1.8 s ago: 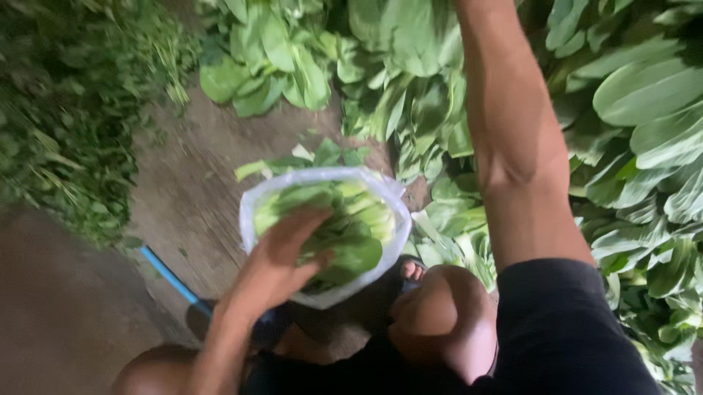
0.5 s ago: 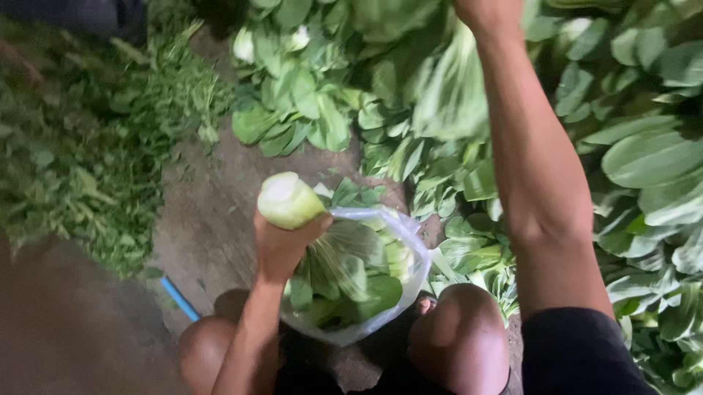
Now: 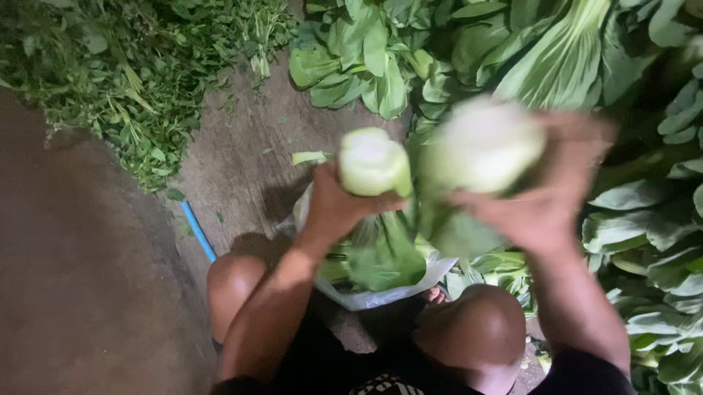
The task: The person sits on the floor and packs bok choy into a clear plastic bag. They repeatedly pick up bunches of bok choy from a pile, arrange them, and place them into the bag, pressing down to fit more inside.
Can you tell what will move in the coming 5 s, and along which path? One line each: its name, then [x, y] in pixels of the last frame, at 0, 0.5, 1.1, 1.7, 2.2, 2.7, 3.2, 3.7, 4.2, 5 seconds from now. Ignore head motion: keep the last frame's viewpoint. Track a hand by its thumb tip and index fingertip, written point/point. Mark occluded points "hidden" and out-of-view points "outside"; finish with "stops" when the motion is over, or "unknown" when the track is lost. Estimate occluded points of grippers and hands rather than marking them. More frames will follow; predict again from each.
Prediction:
clear plastic bag: [371, 263] [371, 263] [371, 263] [371, 263] [371, 263] [371, 263] [371, 263] [371, 263] [371, 263] [356, 242]
small bok choy: [377, 187] [338, 185] [248, 163] [321, 194] [288, 174] [305, 189] [293, 228] [319, 289] [288, 282] [353, 226]
large bok choy: [478, 165] [397, 179] [326, 183] [368, 187] [360, 163] [366, 180] [359, 234] [363, 279] [325, 291] [374, 258]
bok choy: hidden hidden hidden hidden outside [428, 172] [448, 230] [427, 261] [380, 301] [395, 277]
left hand: [398, 199]/[383, 159] [383, 203]/[359, 152] [316, 161]/[300, 126] [369, 220]/[356, 176] [351, 206]/[336, 162] [363, 217]/[348, 177] [331, 263]/[337, 190] [377, 315]/[384, 261] [327, 306]/[332, 268] [351, 255]/[367, 223]
right hand: [472, 188]/[542, 117] [375, 203]/[441, 115] [381, 243]/[384, 147] [376, 214]/[402, 142] [553, 11]/outside [428, 197]/[517, 86] [443, 240]/[534, 118] [399, 297]/[472, 197] [368, 303]/[401, 253] [437, 241]/[435, 239]

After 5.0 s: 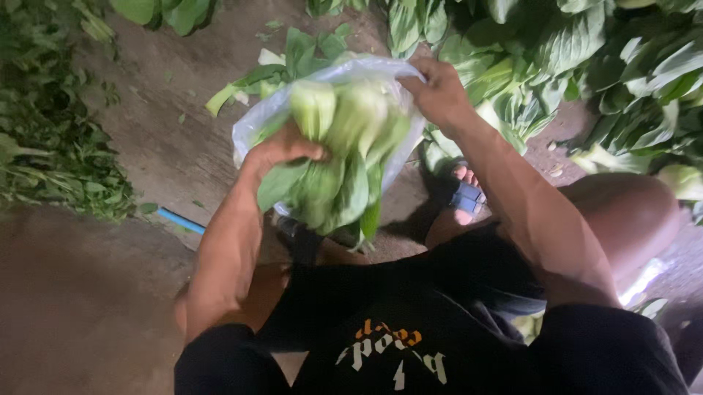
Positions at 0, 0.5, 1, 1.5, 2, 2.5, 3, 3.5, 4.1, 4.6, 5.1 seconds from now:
clear plastic bag: [327, 137] [320, 134] [331, 128] [335, 130] [352, 132] [331, 136] [333, 134] [343, 131] [325, 124] [298, 133] [261, 139]
small bok choy: [311, 123] [313, 109] [290, 111] [286, 118] hidden hidden hidden hidden hidden hidden hidden
bok choy: [382, 148] [371, 156] [371, 156] [371, 162] hidden hidden hidden hidden hidden hidden hidden
left hand: [324, 153]/[326, 111] [333, 136]/[306, 70] [361, 97]/[351, 55] [361, 86]/[350, 80] [383, 124]/[370, 86] [356, 182]/[351, 153] [380, 174]/[368, 141] [289, 149]/[269, 143] [254, 153]/[239, 147] [247, 128]/[227, 112] [227, 121]/[213, 98]
right hand: [397, 83]/[397, 83] [366, 79]/[371, 82] [347, 49]/[364, 53] [352, 64]/[367, 74] [375, 74]/[387, 57] [374, 196]/[377, 187] [390, 194]/[393, 180] [410, 97]/[432, 72] [409, 79]/[414, 47] [300, 124]/[294, 98] outside

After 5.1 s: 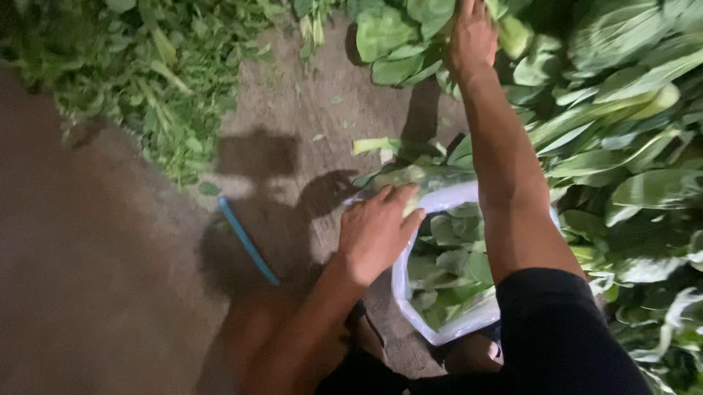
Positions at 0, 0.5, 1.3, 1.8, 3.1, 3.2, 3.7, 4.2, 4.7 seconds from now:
clear plastic bag: [461, 252] [481, 237] stops
small bok choy: [453, 60] [394, 155] [374, 144] [371, 153] [346, 156] [352, 156] [329, 178] [381, 257] [423, 313]
bok choy: [507, 33] [507, 33] [438, 113] [437, 167] [384, 110] [386, 107] [417, 163] [460, 278] [497, 324]
large bok choy: hidden hidden hidden hidden hidden outside outside [534, 277] [548, 299]
left hand: [421, 212]/[410, 183] [414, 174]/[375, 127] [399, 142]/[381, 107] [402, 165]/[385, 120] [374, 170]/[343, 133] [379, 168]/[347, 128] [375, 217]/[379, 158] [422, 277]/[417, 219] [458, 326]/[433, 268]
right hand: [457, 24]/outside [462, 68]/[457, 70] [449, 165]/[463, 97] [446, 165]/[457, 113] unknown

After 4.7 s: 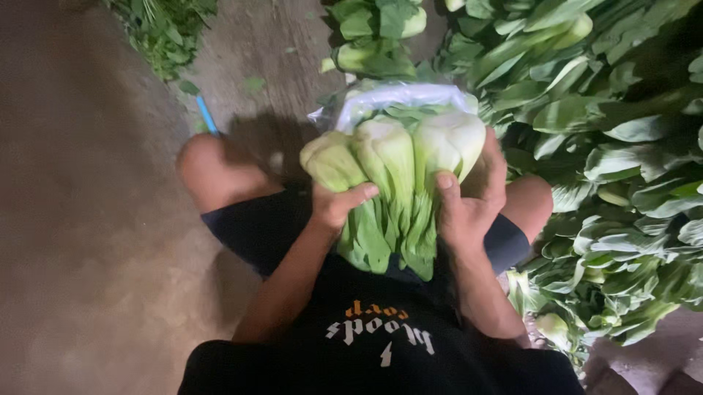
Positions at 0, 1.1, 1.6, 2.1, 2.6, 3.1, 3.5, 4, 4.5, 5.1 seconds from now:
clear plastic bag: [401, 115] [397, 137] [402, 126] [403, 133] [402, 142] [403, 140] [405, 140] [405, 146] [417, 159] [399, 128]
small bok choy: [346, 181] [364, 162] [368, 160] [371, 177] [367, 177] [381, 183] [381, 183] [381, 183] hidden hidden
bok choy: [390, 176] [384, 141] [389, 139] [385, 165] [398, 152] [385, 157] [385, 157] [385, 157] hidden hidden
large bok choy: [439, 170] [386, 123] [382, 107] [417, 112] [396, 118] [383, 110] [389, 116] [404, 121] hidden hidden
left hand: [371, 192]/[360, 149] [344, 113]/[347, 108] [367, 73]/[366, 69] [377, 79]/[377, 65] [340, 151]/[340, 142] [367, 89]/[363, 74] [367, 98]/[369, 85] [373, 169]/[391, 131] [372, 196]/[404, 130] [344, 30]/[346, 8]
right hand: [445, 175]/[489, 138] [405, 174]/[406, 93] [384, 137]/[377, 85] [354, 119]/[370, 80] [363, 190]/[346, 162] [376, 122]/[376, 91] [378, 122]/[372, 99] [466, 149]/[484, 129] [491, 164]/[500, 161] [418, 36]/[423, 10]

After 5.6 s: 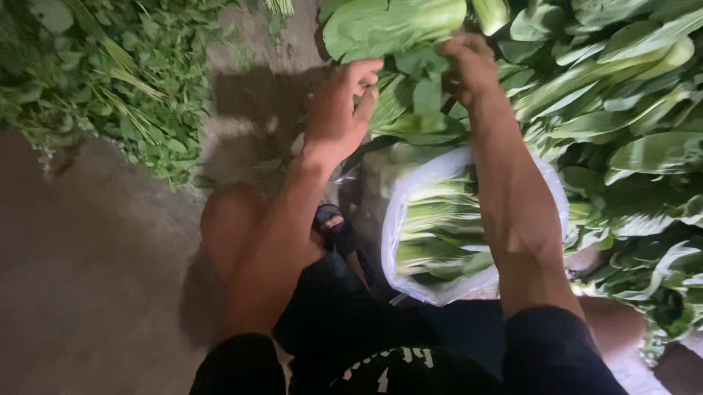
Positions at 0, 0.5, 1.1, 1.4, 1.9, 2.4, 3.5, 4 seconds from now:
small bok choy: [426, 71] [379, 98] [364, 80] [261, 44] [246, 51] [306, 85] [120, 103] [178, 85]
slender bok choy: [406, 123] [406, 123] [406, 123] [406, 123] [337, 95] [368, 88] [158, 65] [218, 37]
broad-leaved bok choy: [398, 24] [398, 24] [398, 24] [398, 24] [398, 24] [398, 24] [290, 69] [350, 67]
left hand: [377, 90]/[379, 61] [358, 92]/[361, 55] [353, 120]/[337, 52] [314, 63]/[270, 28] [294, 78]/[273, 41] [366, 138]/[351, 61] [174, 80]/[127, 53] [250, 71]/[172, 36]
right hand: [436, 33]/[456, 27] [363, 105]/[385, 56] [359, 93]/[363, 62] [364, 80]/[361, 70] [364, 95]/[347, 65] [363, 126]/[397, 64] [353, 84]/[312, 86] [355, 118]/[331, 88]

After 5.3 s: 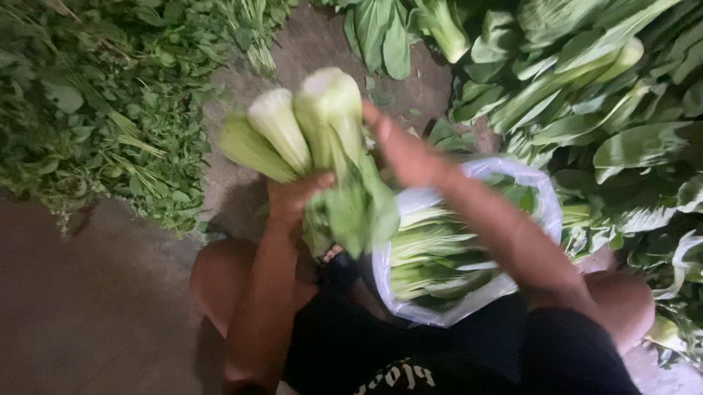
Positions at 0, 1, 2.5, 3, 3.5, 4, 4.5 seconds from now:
clear plastic bag: [464, 241] [464, 241] [439, 232] [454, 238] [466, 243] [466, 238] [441, 223]
small bok choy: [261, 151] [382, 236] [439, 211] hidden hidden hidden hidden
slender bok choy: [286, 137] [432, 237] [468, 216] [521, 220] [502, 208] hidden hidden
broad-leaved bok choy: [341, 148] [488, 260] [490, 233] [521, 252] [496, 236] hidden hidden
bok choy: [442, 27] [550, 278] [503, 260] [528, 278] [505, 267] hidden hidden
left hand: [334, 172]/[322, 144] [433, 272]/[430, 234] [451, 274]/[458, 241] [499, 237]/[494, 193] [485, 207]/[488, 182] [515, 226]/[511, 190] [499, 254]/[508, 228]
right hand: [378, 113]/[362, 89] [579, 289]/[590, 233] [546, 218]/[541, 213] [548, 215]/[540, 210] [553, 213]/[549, 212] [558, 226]/[564, 214] [521, 268]/[522, 270]

